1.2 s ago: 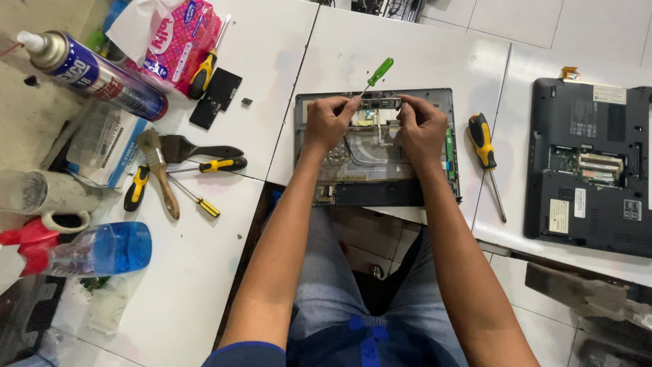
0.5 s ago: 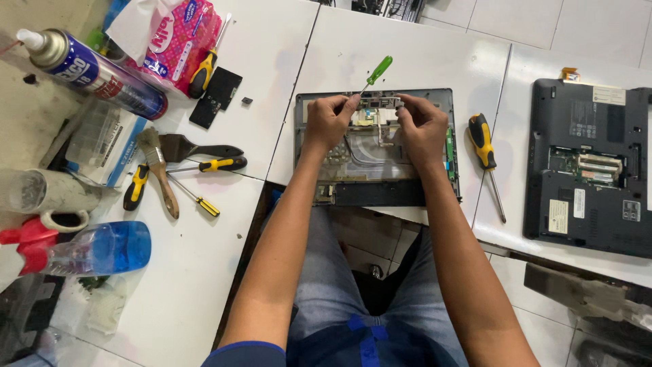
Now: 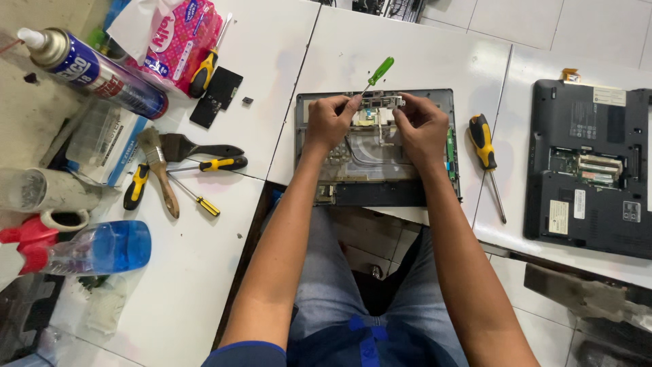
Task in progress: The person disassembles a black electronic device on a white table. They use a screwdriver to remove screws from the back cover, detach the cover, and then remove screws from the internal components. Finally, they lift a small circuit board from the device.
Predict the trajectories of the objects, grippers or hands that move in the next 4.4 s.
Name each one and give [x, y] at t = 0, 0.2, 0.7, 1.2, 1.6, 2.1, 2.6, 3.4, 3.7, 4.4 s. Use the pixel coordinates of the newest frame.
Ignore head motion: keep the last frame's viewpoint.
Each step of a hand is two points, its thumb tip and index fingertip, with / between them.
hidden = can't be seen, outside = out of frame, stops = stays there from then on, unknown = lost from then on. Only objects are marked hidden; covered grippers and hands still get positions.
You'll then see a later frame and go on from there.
small narrow circuit board: [381, 101] [382, 101] [381, 98] [381, 101] [382, 101] [381, 101] [381, 101] [414, 63] stops
left hand: [361, 96]/[360, 111] [361, 95]/[360, 111] [363, 96]/[361, 108] [364, 97]/[363, 108] [364, 98]/[362, 108] [364, 97]/[363, 108] [364, 97]/[362, 111] [354, 98]/[359, 96] stops
right hand: [394, 110]/[400, 93] [394, 109]/[399, 92] [399, 104]/[401, 92] [397, 104]/[399, 96] [398, 105]/[400, 97] [397, 106]/[399, 98] [398, 102]/[399, 98] [438, 77]/[433, 71] [440, 81]/[434, 72] [425, 79]/[432, 67]

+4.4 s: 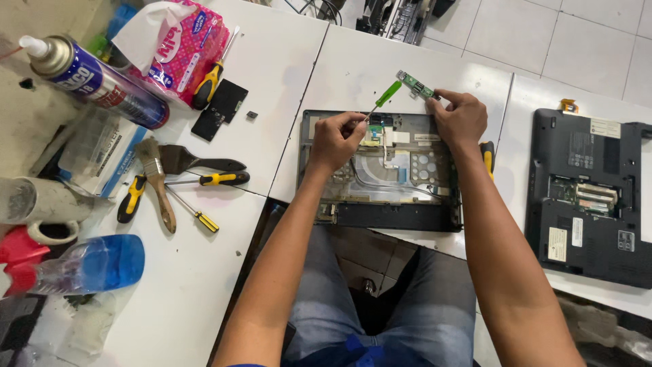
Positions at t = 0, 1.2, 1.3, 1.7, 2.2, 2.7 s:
green-handled screwdriver: [380, 102] [377, 97] [366, 86] [362, 59] [353, 81] [341, 112]
small narrow circuit board: [418, 87] [433, 83] [441, 74] [425, 100] [429, 122] [428, 140]
left hand: [364, 125]/[367, 121] [365, 121]/[365, 120] [369, 113]/[361, 118] [393, 100]/[395, 100] [390, 127]/[395, 119] [385, 152]/[393, 133]
right hand: [429, 102]/[436, 91] [455, 91]/[453, 88] [461, 84]/[459, 82] [458, 107]/[451, 113] [472, 123]/[469, 116] [456, 140]/[471, 134]

